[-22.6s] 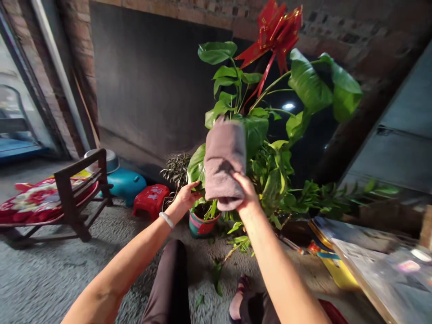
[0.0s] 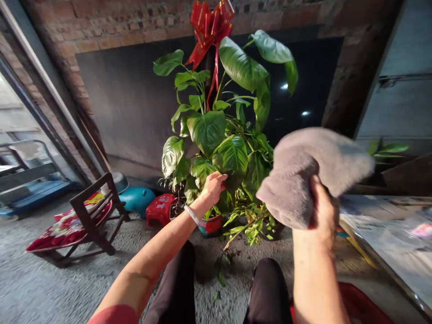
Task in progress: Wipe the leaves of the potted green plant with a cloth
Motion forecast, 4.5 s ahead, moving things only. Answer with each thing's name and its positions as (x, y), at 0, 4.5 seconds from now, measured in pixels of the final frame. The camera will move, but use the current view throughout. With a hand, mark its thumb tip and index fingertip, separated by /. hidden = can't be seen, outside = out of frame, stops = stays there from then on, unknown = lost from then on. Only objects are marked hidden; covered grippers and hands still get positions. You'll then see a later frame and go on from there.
grey-pink cloth: (311, 173) (195, 233)
left hand: (233, 172)/(224, 176) (181, 190)/(178, 193)
right hand: (308, 173)/(310, 171) (194, 219)/(198, 220)

